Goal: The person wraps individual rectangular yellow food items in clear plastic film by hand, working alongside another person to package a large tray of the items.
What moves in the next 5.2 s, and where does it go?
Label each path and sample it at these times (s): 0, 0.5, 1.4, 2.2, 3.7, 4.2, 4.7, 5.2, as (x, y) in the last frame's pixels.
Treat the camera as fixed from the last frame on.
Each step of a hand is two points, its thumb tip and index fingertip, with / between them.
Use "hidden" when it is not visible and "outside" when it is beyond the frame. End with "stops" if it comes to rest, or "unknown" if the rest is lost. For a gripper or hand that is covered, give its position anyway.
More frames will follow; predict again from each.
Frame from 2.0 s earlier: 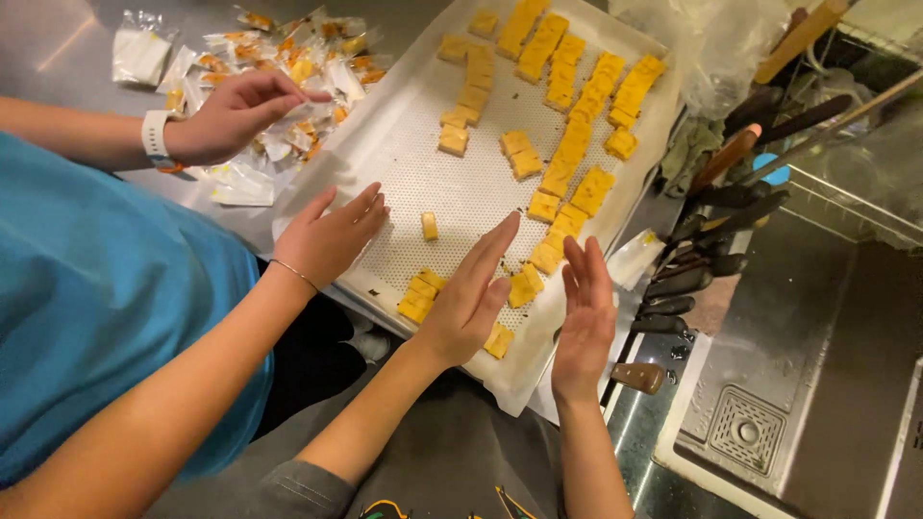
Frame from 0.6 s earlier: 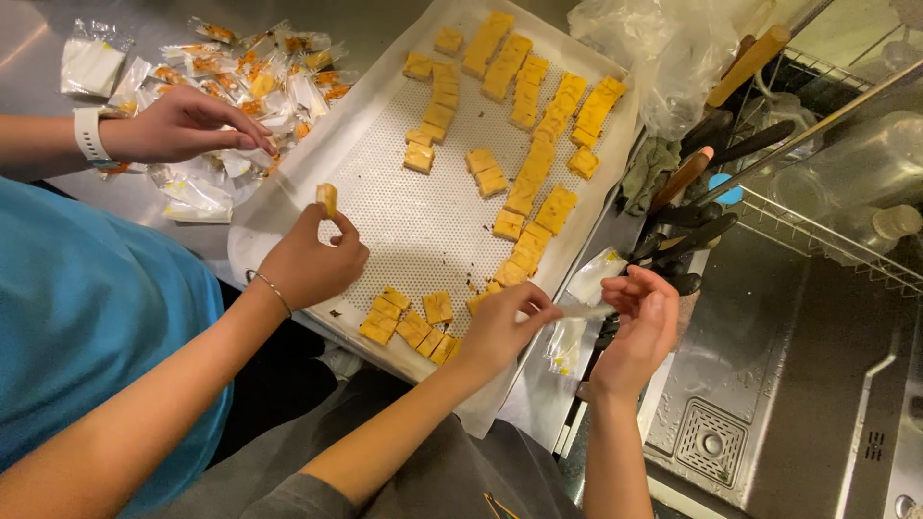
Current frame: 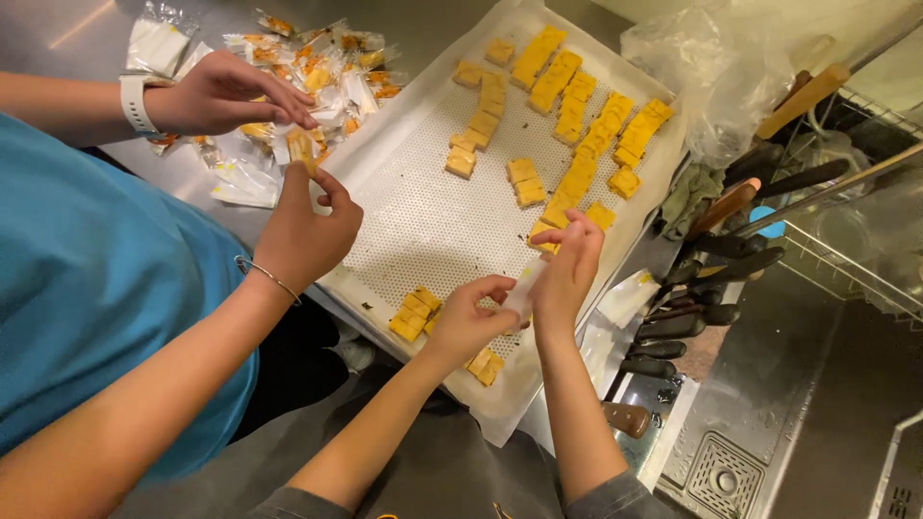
clear plastic wrapper: (525, 290) (439, 249) (410, 247) (415, 255) (453, 265) (464, 267) (451, 267) (461, 271)
rectangular yellow food piece: (489, 311) (489, 311) (459, 300) hidden (469, 274) stops
rectangular yellow food piece: (477, 314) (477, 314) (447, 299) (447, 264) stops
left hand: (517, 319)/(515, 282) (443, 254)/(439, 255) (421, 242)/(414, 248) (432, 260)/(411, 251) (453, 269)/(453, 257) (457, 271)/(461, 265) (449, 266)/(444, 261) (469, 282)/(452, 271)
right hand: (581, 227)/(568, 213) (543, 230)/(520, 231) (462, 321)/(459, 289) (460, 245)/(473, 220) (536, 238)/(511, 223) (530, 241)/(500, 228) (534, 245)/(510, 229) (512, 230)/(492, 213)

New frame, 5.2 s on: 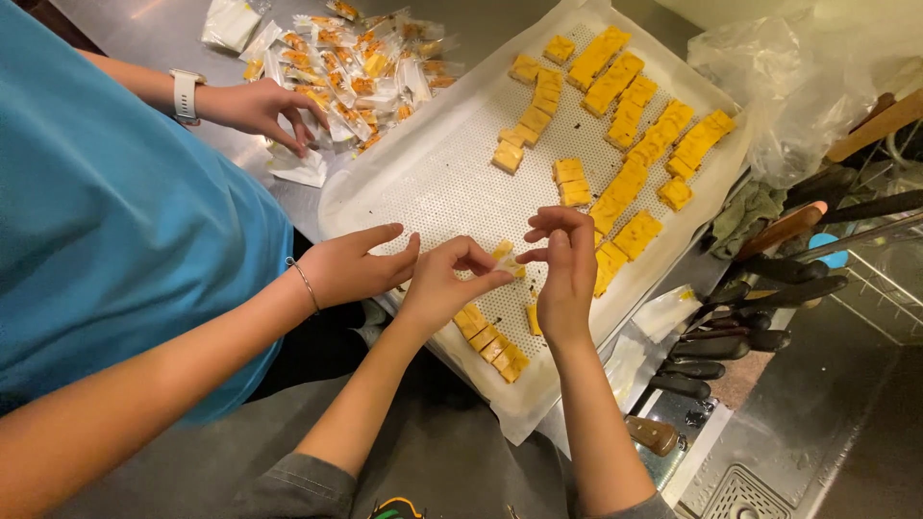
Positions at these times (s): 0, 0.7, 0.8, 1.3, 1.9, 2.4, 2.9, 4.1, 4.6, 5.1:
clear plastic wrapper: (506, 267) (523, 293) (524, 294) (455, 251) (451, 254) (455, 256) (455, 250) hidden (483, 265) (414, 167)
rectangular yellow food piece: (518, 271) (518, 271) (518, 271) (518, 271) (505, 274) (505, 275) hidden (515, 294) (509, 274) (693, 229)
left hand: (512, 279)/(495, 266) (522, 277)/(524, 288) (520, 279)/(525, 288) (452, 236)/(449, 242) (448, 242)/(446, 247) (453, 243)/(450, 248) (452, 242)/(450, 244) (479, 253)/(481, 255) (486, 252)/(482, 253) (404, 168)/(404, 165)
right hand: (565, 231)/(545, 212) (580, 255)/(574, 230) (575, 258)/(571, 234) (521, 264)/(530, 240) (497, 277)/(501, 251) (497, 279)/(501, 265) (500, 275)/(506, 267) (510, 303)/(531, 278) (511, 289)/(522, 274) (683, 237)/(712, 239)

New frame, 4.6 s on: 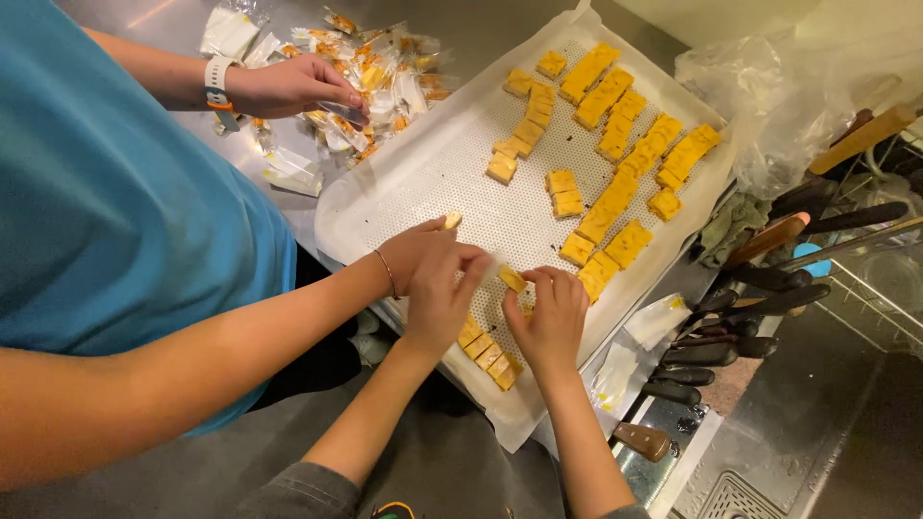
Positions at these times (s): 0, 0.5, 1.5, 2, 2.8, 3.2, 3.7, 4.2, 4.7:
clear plastic wrapper: (486, 270) (421, 172) (517, 252) (520, 259) (514, 246) (519, 252) (547, 269) (550, 272) (551, 263)
rectangular yellow food piece: (511, 278) (692, 236) (562, 260) (560, 266) (554, 254) (551, 251) (570, 266) (571, 268) (564, 257)
left hand: (489, 256)/(485, 257) (412, 173)/(411, 170) (518, 245)/(517, 242) (521, 247)/(518, 245) (513, 234)/(511, 233) (521, 243)/(516, 240) (561, 266)/(556, 251) (559, 265)/(554, 257) (551, 252)/(547, 249)
right hand: (511, 294)/(522, 279) (682, 244)/(710, 246) (568, 271)/(566, 257) (567, 278)/(566, 265) (571, 263)/(554, 256) (562, 260)/(559, 256) (566, 287)/(578, 266) (566, 286)/(585, 265) (559, 280)/(577, 249)

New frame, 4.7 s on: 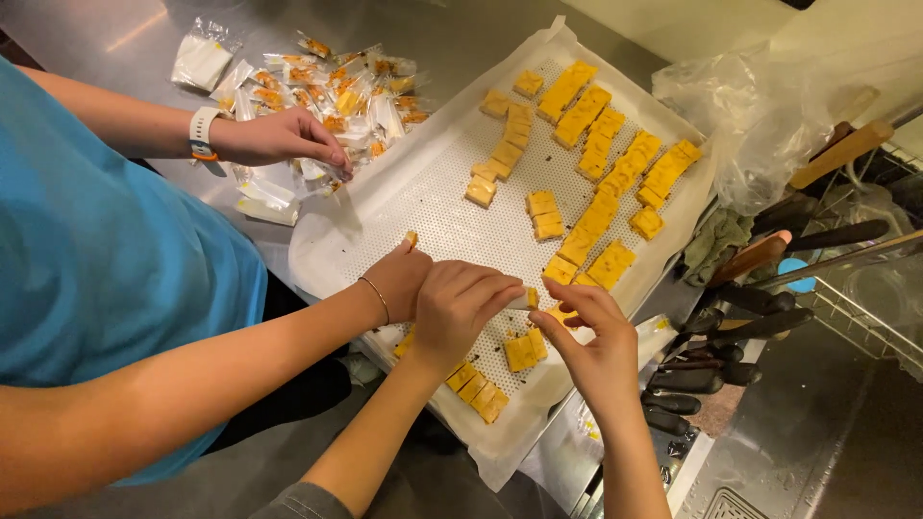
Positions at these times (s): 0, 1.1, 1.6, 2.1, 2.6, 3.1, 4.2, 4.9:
clear plastic wrapper: (521, 298) hidden (497, 302) (475, 287) (445, 249) hidden hidden hidden
rectangular yellow food piece: (529, 297) hidden (478, 312) (461, 303) (447, 272) hidden hidden hidden
clear plastic wrapper: hidden hidden hidden hidden hidden hidden (617, 348) (469, 290)
left hand: (520, 287)/(516, 283) (520, 307)/(509, 302) (500, 324)/(506, 281) (489, 314)/(483, 270) (451, 248)/(456, 234) (442, 228)/(433, 177) (594, 347)/(600, 341) (475, 299)/(480, 290)
right hand: (529, 316)/(546, 283) (536, 312)/(533, 277) (605, 289)/(590, 262) (601, 252)/(594, 231) (652, 326)/(630, 304) (643, 358)/(634, 339) (723, 402)/(711, 379) (608, 289)/(589, 280)

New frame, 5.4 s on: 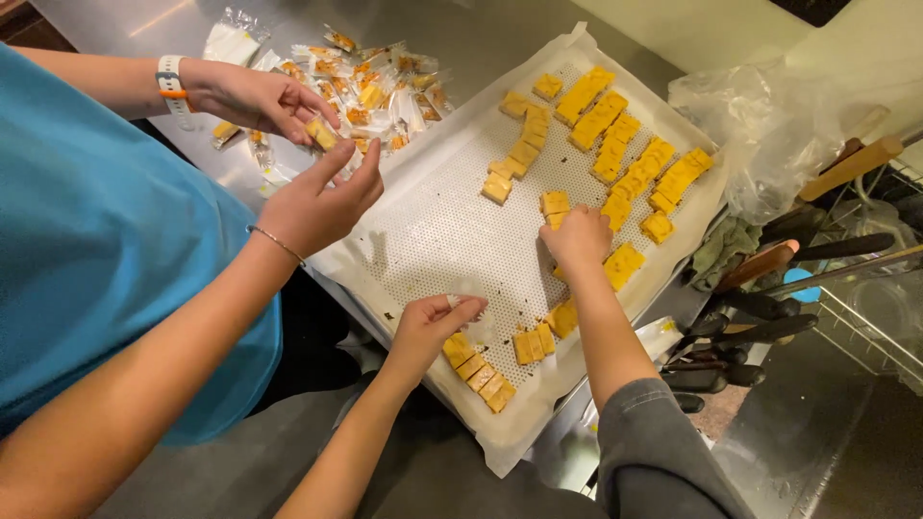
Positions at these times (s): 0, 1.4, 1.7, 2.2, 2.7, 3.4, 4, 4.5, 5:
clear plastic wrapper: (464, 304) (474, 291) (468, 279) (468, 282) (468, 290) (503, 313) (517, 316) (525, 320) (532, 317)
rectangular yellow food piece: (558, 226) (520, 263) (516, 275) (514, 276) (533, 271) (536, 259) (553, 261) (560, 265) (578, 256)
rectangular yellow food piece: (555, 218) (513, 247) stops
left hand: (479, 301)/(482, 298) (471, 277)/(474, 269) (473, 278)/(466, 267) (474, 278)/(474, 276) (482, 291)/(475, 282) (512, 323)/(510, 308) (534, 318)/(524, 305) (534, 315)/(532, 308) (536, 322)/(540, 310)
right hand: (543, 227)/(577, 221) (521, 281)/(531, 254) (515, 287)/(531, 277) (516, 287)/(530, 279) (531, 279)/(537, 277) (538, 273)/(542, 261) (556, 279)/(560, 264) (563, 285)/(566, 268) (572, 278)/(585, 263)

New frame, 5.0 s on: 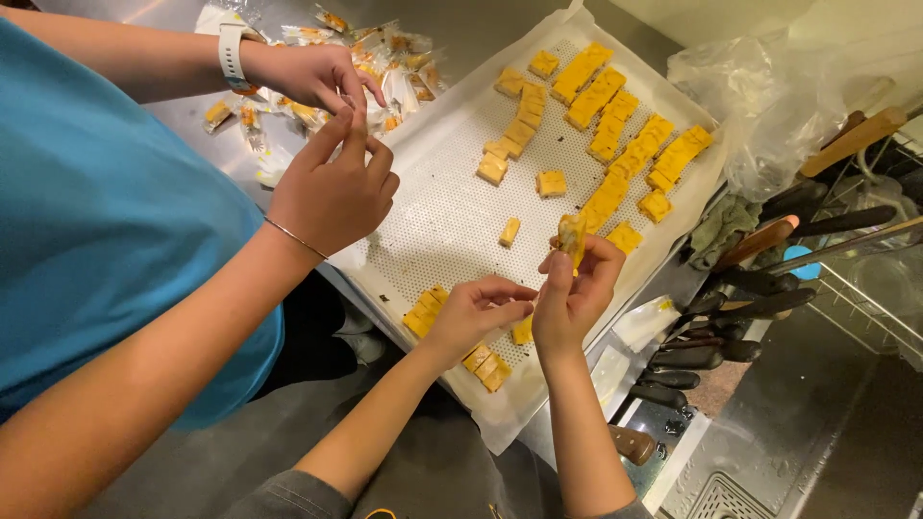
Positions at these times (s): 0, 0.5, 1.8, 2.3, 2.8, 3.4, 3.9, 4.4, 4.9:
clear plastic wrapper: (526, 300) (535, 276) (517, 278) (529, 276) (529, 281) (524, 275) (512, 285) (501, 294) (486, 267)
rectangular yellow food piece: (571, 236) (581, 214) (558, 282) (565, 278) (549, 286) (533, 274) (515, 287) (500, 298) (482, 272)
left hand: (531, 305)/(535, 293) (530, 276)/(538, 272) (520, 261)/(518, 256) (530, 264)/(527, 266) (532, 271)/(532, 270) (526, 264)/(527, 261) (525, 271)/(521, 277) (498, 261)/(508, 272) (501, 274)/(490, 255)
right hand: (565, 258)/(579, 243) (574, 233)/(588, 219) (574, 285)/(561, 280) (579, 283)/(568, 283) (547, 296)/(566, 284) (536, 302)/(547, 277) (519, 303)/(517, 295) (600, 258)/(546, 243) (591, 243)/(586, 225)

